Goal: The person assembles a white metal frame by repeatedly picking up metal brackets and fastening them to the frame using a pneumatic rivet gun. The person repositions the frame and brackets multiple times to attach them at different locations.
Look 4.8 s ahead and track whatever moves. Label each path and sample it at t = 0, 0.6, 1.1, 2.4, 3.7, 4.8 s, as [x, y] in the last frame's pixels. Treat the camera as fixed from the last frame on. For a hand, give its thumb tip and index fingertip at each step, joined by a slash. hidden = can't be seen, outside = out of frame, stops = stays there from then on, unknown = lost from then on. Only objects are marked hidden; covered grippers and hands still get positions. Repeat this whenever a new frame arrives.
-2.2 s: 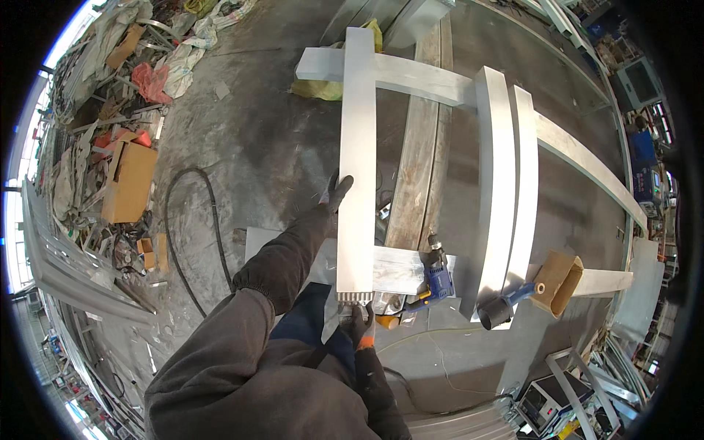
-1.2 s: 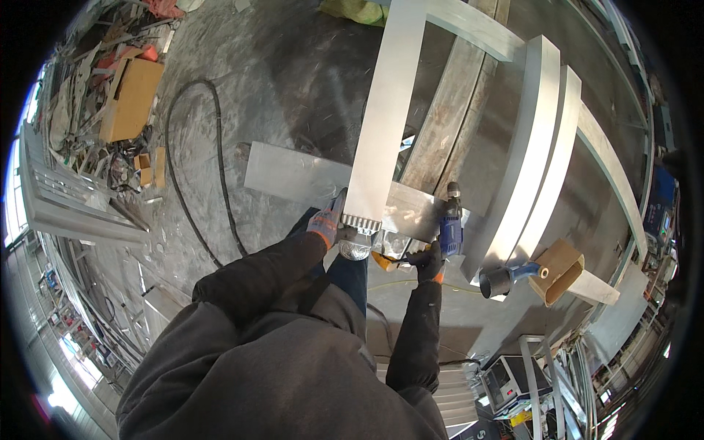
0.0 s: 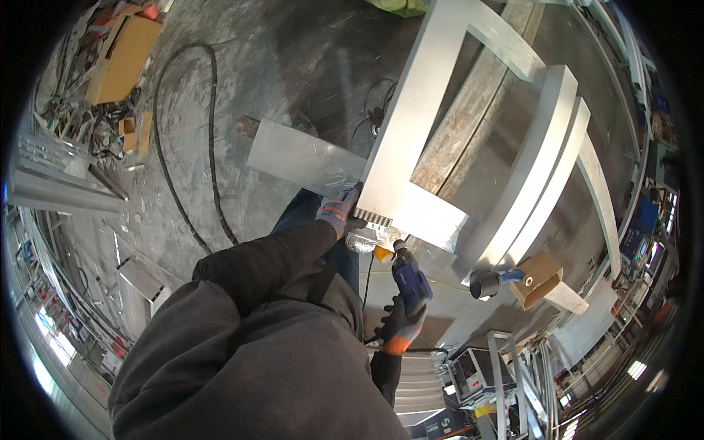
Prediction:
blue electric drill: [409, 279] [388, 267] [389, 272] [372, 242] [371, 251] [429, 273]
left hand: [361, 226]/[354, 189] [352, 226]/[360, 190] [384, 256]/[395, 224] [400, 290]/[414, 266] [391, 285]/[404, 260] [360, 222]/[383, 190]
right hand: [398, 300]/[413, 299] [383, 302]/[400, 298] [379, 295]/[411, 282] [376, 303]/[401, 275] [383, 305]/[401, 275] [419, 299]/[439, 283]

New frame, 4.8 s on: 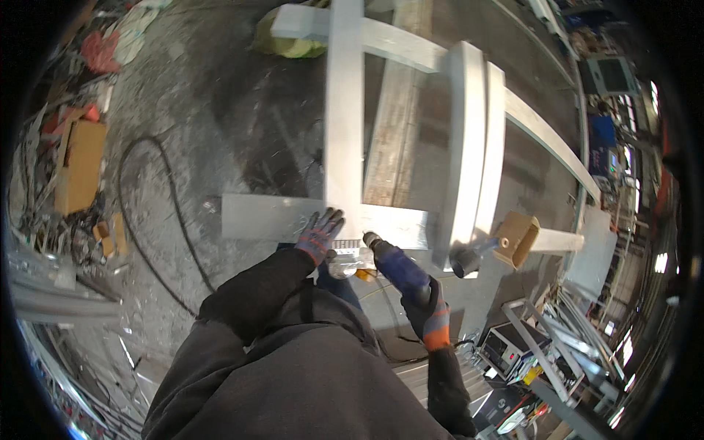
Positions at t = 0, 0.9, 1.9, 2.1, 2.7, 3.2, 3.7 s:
blue electric drill: [400, 271] [387, 221] [406, 233] stops
left hand: [334, 254]/[342, 220] [323, 230]/[323, 208] [318, 246]/[320, 214] [319, 246]/[320, 213] [318, 243]/[322, 214] [326, 239]/[335, 221] [335, 237]/[340, 223]
right hand: [404, 296]/[416, 277] [381, 243]/[390, 244] [484, 228]/[483, 224] [477, 230]/[482, 226] [512, 248]/[510, 249] [359, 241]/[359, 237] [353, 240]/[356, 238]

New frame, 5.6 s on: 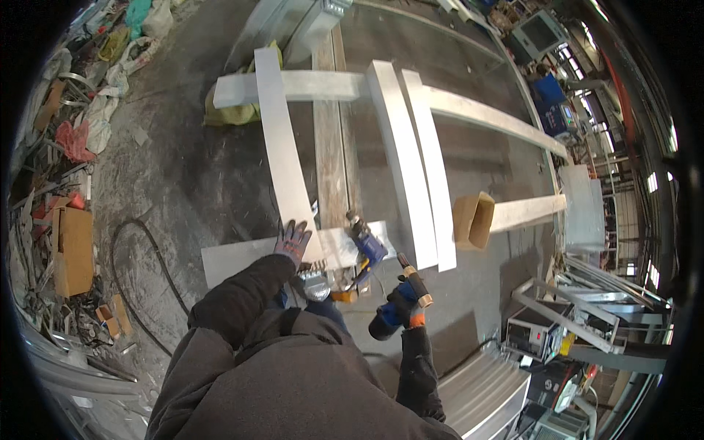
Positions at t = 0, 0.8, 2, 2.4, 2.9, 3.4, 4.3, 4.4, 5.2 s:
white metal post with ornamental silver cap: [282, 154] [282, 154] [282, 154] [282, 154] [282, 154] [282, 154] [280, 150] [279, 153] [284, 140]
blue and black pneumatic rivet gun: [400, 304] [348, 301] [324, 289] [320, 289] [350, 308] [439, 250] [443, 230] stops
left hand: [309, 259]/[306, 232] [305, 243]/[311, 229] [309, 251]/[313, 232] [306, 250]/[311, 229] [311, 295]/[316, 286] [268, 305]/[257, 283] [300, 197]/[259, 188] [301, 200]/[262, 190] [276, 192]/[281, 195]
right hand: [394, 291]/[400, 282] [335, 294]/[339, 290] [319, 285]/[325, 279] [314, 281]/[323, 277] [346, 313]/[344, 301] [435, 231]/[446, 225] [410, 263]/[424, 262] [411, 273]/[424, 276] [315, 284]/[342, 264]

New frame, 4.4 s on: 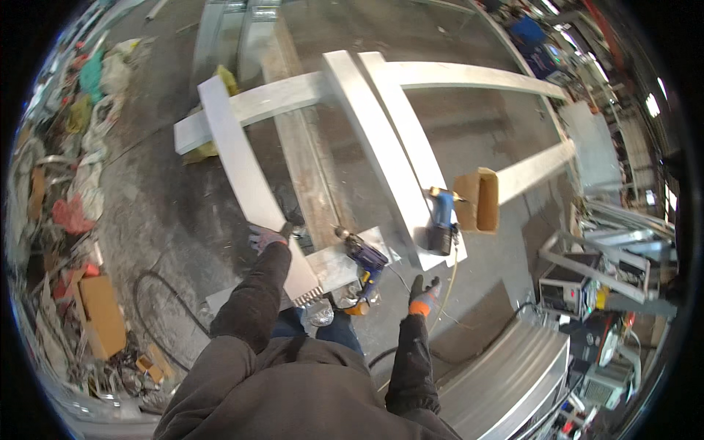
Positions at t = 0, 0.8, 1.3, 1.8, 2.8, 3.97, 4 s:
blue electric drill: [367, 256] [367, 256] [367, 256] [367, 256] [368, 257] [330, 307] [330, 307]
left hand: [288, 225]/[246, 225] [255, 229]/[263, 228] [250, 355]/[255, 344] [311, 298]/[310, 258] [315, 286]/[307, 253] [312, 286]/[309, 259] [312, 286]/[309, 259]
right hand: [417, 275]/[432, 274] [315, 311]/[338, 285] [365, 284]/[373, 284] [321, 301]/[324, 298] [362, 273]/[365, 273] [358, 326]/[372, 309] [357, 325]/[371, 309]

